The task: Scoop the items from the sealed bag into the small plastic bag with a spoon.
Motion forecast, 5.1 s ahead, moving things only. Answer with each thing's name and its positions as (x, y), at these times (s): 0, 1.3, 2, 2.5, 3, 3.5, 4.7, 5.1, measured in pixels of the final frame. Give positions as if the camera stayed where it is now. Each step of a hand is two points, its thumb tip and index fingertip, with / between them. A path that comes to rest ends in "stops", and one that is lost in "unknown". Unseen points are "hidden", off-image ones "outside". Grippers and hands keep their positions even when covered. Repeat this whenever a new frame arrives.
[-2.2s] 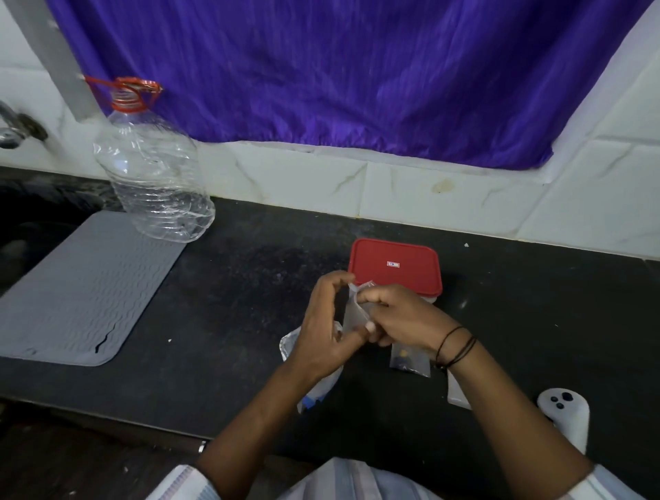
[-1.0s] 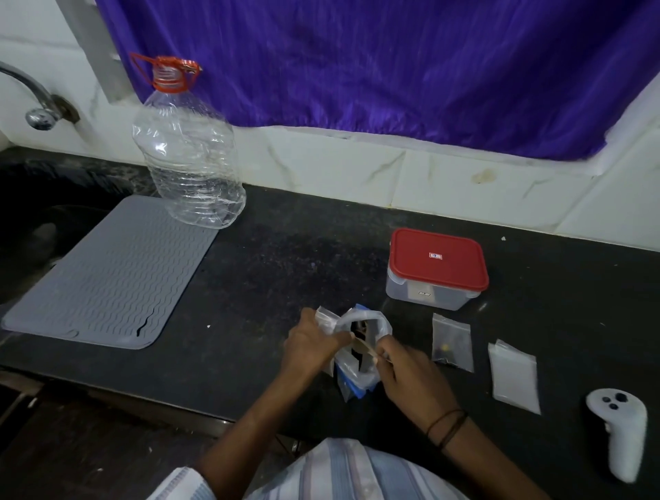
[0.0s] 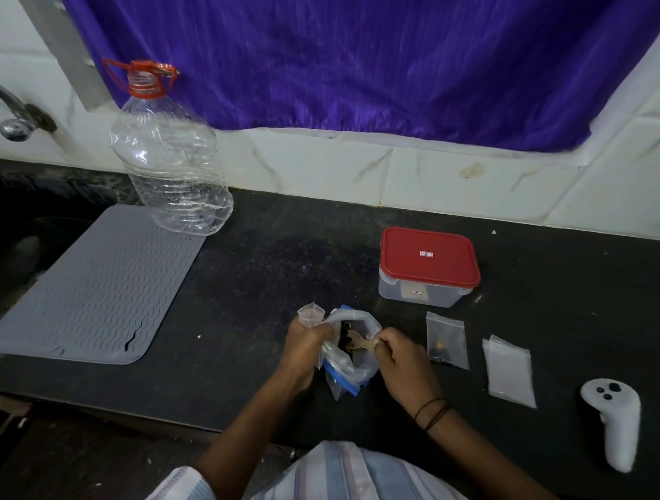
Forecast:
small clear zip bag: (310, 316) (338, 315) (315, 313) (305, 312) (308, 313) (306, 315) (324, 314) (307, 316)
small wooden spoon: (363, 342) (342, 309) (353, 337) (358, 333) (365, 338) (365, 342) (338, 305) (362, 334)
left hand: (330, 338)/(329, 330) (355, 318)/(340, 307) (340, 324)/(322, 313) (330, 326)/(329, 323) (334, 327)/(328, 320) (334, 327)/(324, 315) (341, 317)/(323, 310) (340, 327)/(316, 316)
right hand: (377, 341)/(373, 349) (365, 319)/(353, 318) (362, 333)/(368, 341) (368, 325)/(368, 334) (388, 335)/(377, 342) (388, 340)/(379, 346) (368, 323)/(353, 309) (375, 332)/(375, 338)

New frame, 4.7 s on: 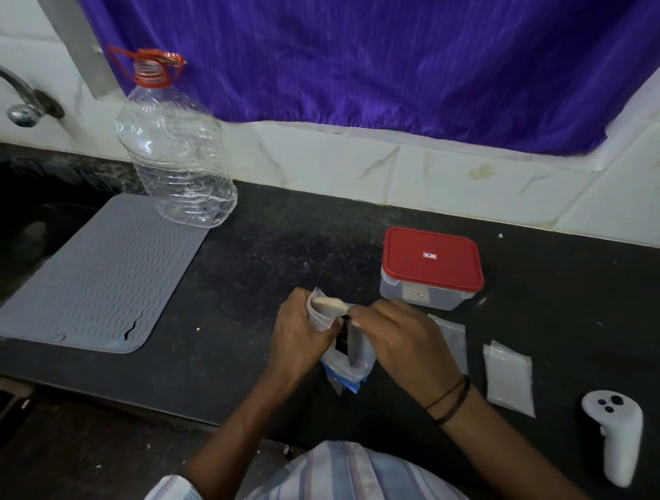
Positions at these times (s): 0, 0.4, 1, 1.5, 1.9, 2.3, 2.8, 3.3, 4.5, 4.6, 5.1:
small clear zip bag: (322, 312) (305, 313) (306, 303) (309, 301) (308, 297) (309, 294) (293, 292) (326, 305) (345, 302) (354, 308) (441, 357)
small wooden spoon: (336, 305) (359, 335) (352, 325) (355, 325) (356, 317) (354, 319) (371, 316) (347, 304) hidden hidden (340, 323)
plastic bag with blue zip strip: (349, 359) (346, 349) (341, 342) (347, 339) (344, 332) (343, 329) (349, 334) stops
left hand: (339, 317)/(321, 309) (337, 326)/(314, 313) (324, 331)/(326, 320) (329, 324)/(328, 308) (325, 319)/(328, 305) (325, 317)/(325, 300) (319, 292)/(303, 290) (343, 304)/(328, 299) (369, 307)/(339, 287) (381, 318)/(346, 287) (418, 319)/(417, 328)
right hand: (365, 324)/(351, 309) (372, 332)/(373, 339) (361, 327)/(358, 329) (374, 321)/(367, 331) (377, 317)/(368, 325) (379, 319)/(368, 322) (403, 315)/(391, 316) (369, 296)/(359, 299) (353, 306)/(352, 306) (367, 304)/(368, 289) (441, 323)/(441, 314)

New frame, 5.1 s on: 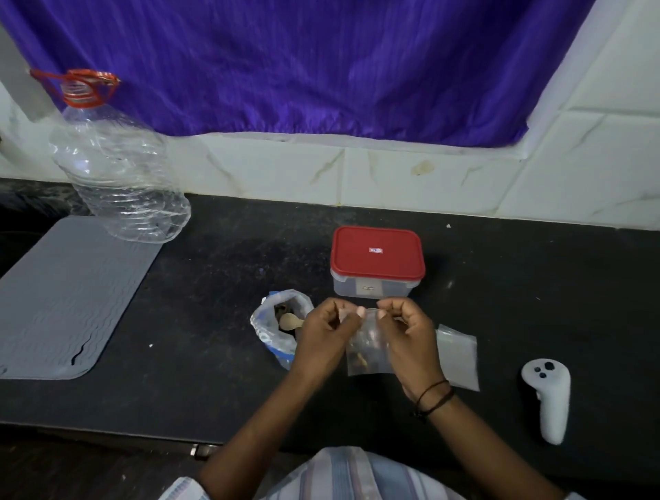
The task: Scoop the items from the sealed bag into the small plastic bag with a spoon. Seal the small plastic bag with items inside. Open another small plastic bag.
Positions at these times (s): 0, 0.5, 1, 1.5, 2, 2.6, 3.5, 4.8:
small clear zip bag: (369, 342) (406, 331) (403, 331) (407, 329) (399, 326) stops
small clear zip bag: (459, 358) (459, 358) (459, 358) (459, 358) (462, 360) (459, 344) (402, 328) (380, 301)
left hand: (358, 311)/(358, 319) (396, 308)/(400, 316) (388, 300)/(387, 318) (387, 300)/(382, 309) (457, 354)/(453, 357) (452, 331)/(441, 313) (392, 312)/(404, 308) (373, 321)/(368, 327)
right hand: (380, 311)/(378, 303) (419, 310)/(423, 307) (427, 319)/(418, 317) (441, 317)/(446, 318) (473, 357)/(475, 349) (475, 338)/(475, 342) (398, 304)/(399, 314) (381, 304)/(381, 312)

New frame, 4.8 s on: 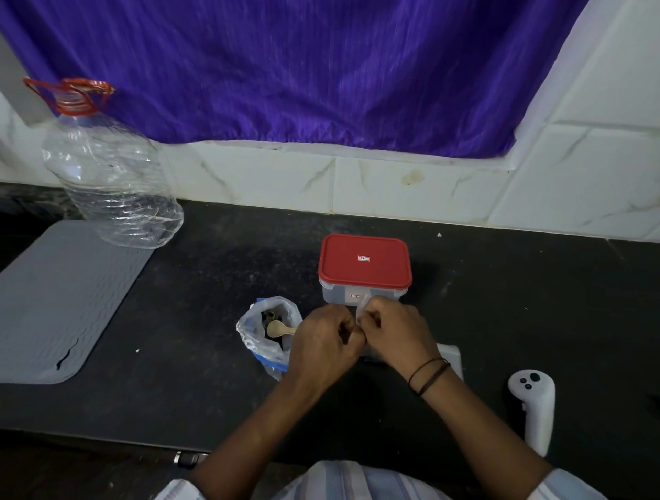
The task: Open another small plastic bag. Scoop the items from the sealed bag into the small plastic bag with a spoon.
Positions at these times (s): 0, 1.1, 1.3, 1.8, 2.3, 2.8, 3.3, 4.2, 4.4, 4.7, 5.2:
small clear zip bag: (362, 309) (134, 322) (132, 305) (183, 322) (181, 322) (190, 313) (178, 310) (182, 315) (190, 320) (187, 321) (191, 316)
small wooden spoon: (282, 330) (282, 330) (282, 330) (283, 325) (292, 330) (305, 325) (290, 296) (283, 328) (284, 330) (286, 332) (298, 328)
plastic bag with blue zip strip: (268, 336) (268, 336) (268, 336) (278, 339) (279, 340) (282, 339) (279, 343) (268, 343) stops
left hand: (354, 329)/(350, 335) (295, 317)/(285, 307) (259, 294)/(242, 291) (257, 325)/(240, 318) (264, 331)/(264, 320) (270, 311)/(252, 308) (269, 313)/(256, 313) (256, 319)/(239, 312) (259, 328)/(238, 317) (263, 338)/(256, 320) (270, 326)/(251, 313)
right hand: (363, 312)/(363, 321) (271, 317)/(273, 333) (296, 295)/(302, 292) (299, 325)/(302, 329) (302, 327)/(301, 335) (327, 322)/(321, 329) (320, 294)/(311, 301) (294, 315)/(297, 322) (281, 318)/(283, 313) (295, 311)/(296, 323) (325, 320)/(315, 328)

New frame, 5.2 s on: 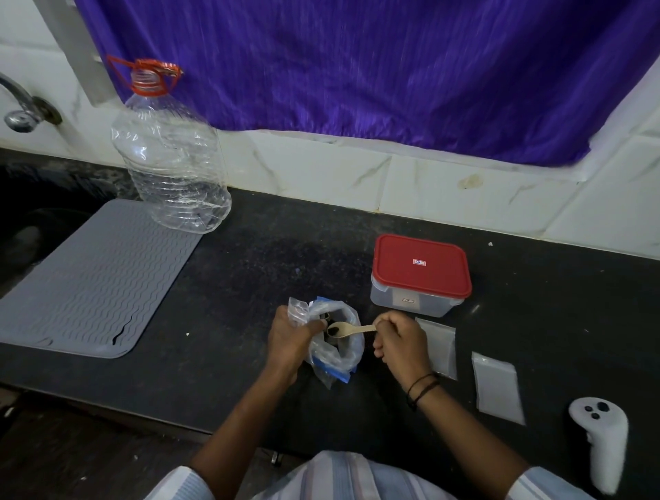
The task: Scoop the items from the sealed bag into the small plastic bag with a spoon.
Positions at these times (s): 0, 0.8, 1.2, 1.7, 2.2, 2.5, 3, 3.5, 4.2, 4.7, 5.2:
small clear zip bag: (298, 312) (310, 311) (294, 316) (302, 322) (305, 321) (301, 316) (317, 315) (319, 312) (308, 306) (368, 311) (436, 330)
small wooden spoon: (352, 329) (318, 311) (349, 324) (343, 338) (354, 337) (362, 333) (362, 303) (323, 310) (346, 332) stops
left hand: (323, 323)/(305, 309) (326, 314)/(313, 312) (315, 320)/(296, 314) (321, 335)/(306, 321) (322, 333)/(305, 317) (328, 322)/(304, 314) (326, 318)/(314, 311) (334, 315)/(318, 309) (334, 311)/(308, 301) (382, 317)/(355, 304) (439, 332)/(426, 316)
right hand: (382, 323)/(372, 330) (339, 317)/(329, 315) (367, 306)/(369, 314) (357, 324)/(354, 333) (380, 333)/(369, 338) (393, 329)/(381, 332) (398, 297)/(388, 304) (342, 328)/(331, 318) (356, 335)/(352, 325) (377, 324)/(376, 319) (458, 324)/(443, 319)

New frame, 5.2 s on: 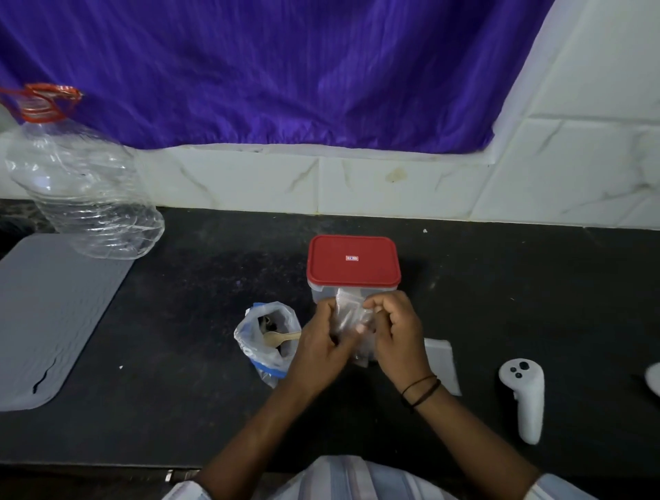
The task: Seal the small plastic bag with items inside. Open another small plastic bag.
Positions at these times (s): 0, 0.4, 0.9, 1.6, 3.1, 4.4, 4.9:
small clear zip bag: (353, 322) (384, 330) (380, 335) (373, 337) (367, 329) hidden hidden
small clear zip bag: (442, 364) (442, 364) (442, 364) (442, 364) (430, 356) (366, 326) (347, 311)
left hand: (362, 323)/(349, 309) (376, 299)/(376, 314) (367, 307)/(369, 320) (353, 311)/(351, 326) (417, 333)/(412, 327) (365, 325)/(366, 327) (336, 313)/(334, 315)
right hand: (379, 312)/(365, 309) (402, 310)/(389, 306) (383, 313)/(379, 308) (395, 323)/(386, 325) (458, 334)/(452, 338) (382, 322)/(377, 322) (344, 310)/(349, 330)

